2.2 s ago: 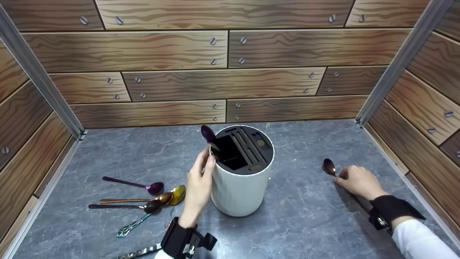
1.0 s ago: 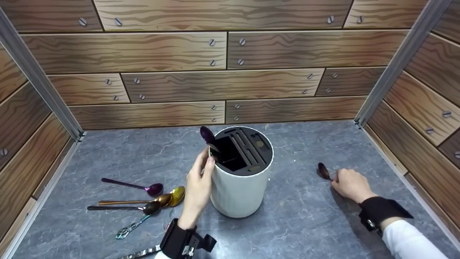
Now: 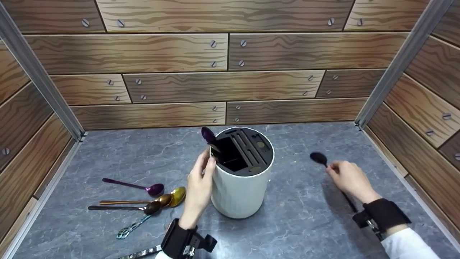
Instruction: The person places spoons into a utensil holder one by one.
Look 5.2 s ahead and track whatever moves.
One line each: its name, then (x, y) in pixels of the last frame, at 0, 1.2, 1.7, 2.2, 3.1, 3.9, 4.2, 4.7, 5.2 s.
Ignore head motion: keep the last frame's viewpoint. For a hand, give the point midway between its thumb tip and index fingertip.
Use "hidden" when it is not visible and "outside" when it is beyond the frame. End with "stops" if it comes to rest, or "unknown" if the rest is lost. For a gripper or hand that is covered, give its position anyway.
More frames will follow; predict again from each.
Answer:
dark purple-brown spoon: (333, 176) (315, 162) (336, 164) (290, 139) (233, 124) (228, 134) (227, 138) (223, 145) (222, 147)
right hand: (330, 172) (323, 159) (341, 160) (297, 134) (238, 126) (233, 141) (233, 147) (233, 154) (231, 156)

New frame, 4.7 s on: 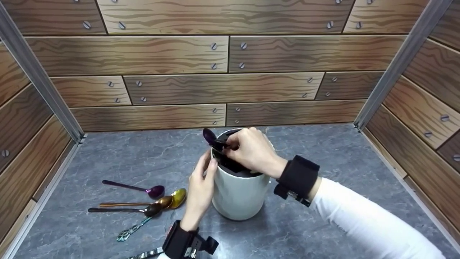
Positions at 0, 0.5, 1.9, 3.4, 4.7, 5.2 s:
dark purple-brown spoon: (224, 146) (223, 148) (225, 153) stops
left hand: (221, 157) (221, 157) (221, 156) (206, 159) (185, 241) (179, 248)
right hand: (234, 155) (232, 158) (237, 158) (279, 146) (272, 148) (272, 148)

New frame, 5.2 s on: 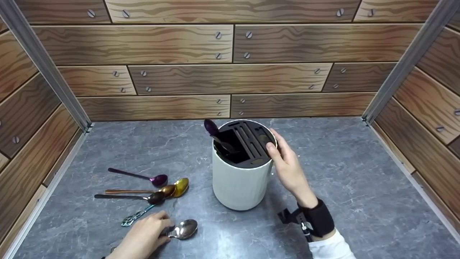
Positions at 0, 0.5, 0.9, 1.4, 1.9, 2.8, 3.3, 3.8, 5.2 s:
silver spoon with patterned handle: (162, 236) (162, 233) (167, 226) (175, 190) (185, 173) (188, 155) (218, 145) (232, 144) (248, 153)
left hand: (181, 235) (181, 232) (187, 229) (195, 198) (195, 172) (192, 153) (227, 146) (247, 149) (259, 157)

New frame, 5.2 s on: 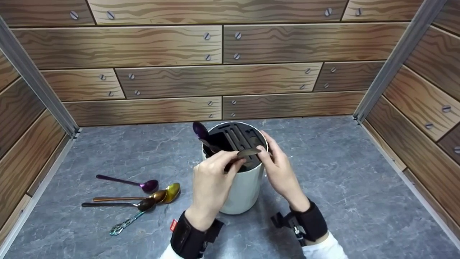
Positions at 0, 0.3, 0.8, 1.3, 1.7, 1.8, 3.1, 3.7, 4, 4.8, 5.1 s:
silver spoon with patterned handle: (239, 156) (238, 156) (239, 159) (239, 163) (237, 165) stops
left hand: (250, 159) (249, 160) (247, 164) (247, 168) (246, 168) (245, 167) (175, 181) (156, 200) (153, 204) (147, 208) (146, 209)

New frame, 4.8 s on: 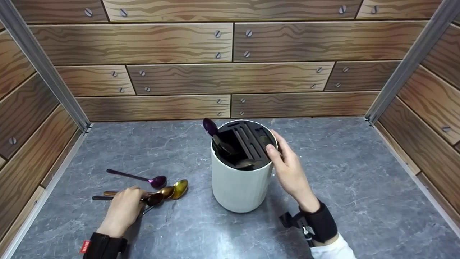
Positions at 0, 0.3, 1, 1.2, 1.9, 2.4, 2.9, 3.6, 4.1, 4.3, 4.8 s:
black long-handled spoon: (131, 199) (131, 199) (130, 203) (133, 199) (133, 179) (160, 179) (178, 172) (166, 162) (204, 149) (218, 145) (234, 147)
left hand: (155, 203) (154, 204) (155, 204) (155, 200) (155, 177) (162, 171) (175, 161) (173, 154) (210, 143) (223, 142) (236, 145)

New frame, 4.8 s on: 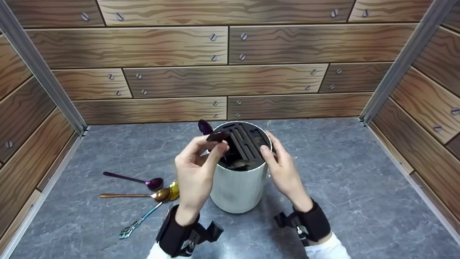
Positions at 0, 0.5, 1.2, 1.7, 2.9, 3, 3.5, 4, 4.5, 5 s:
black long-handled spoon: (222, 145) (227, 150) (230, 155) (231, 155) (231, 157) (231, 158) (235, 161) stops
left hand: (230, 146) (237, 155) (239, 160) (239, 160) (237, 162) (237, 163) (237, 167) (238, 169) (223, 172) (196, 179)

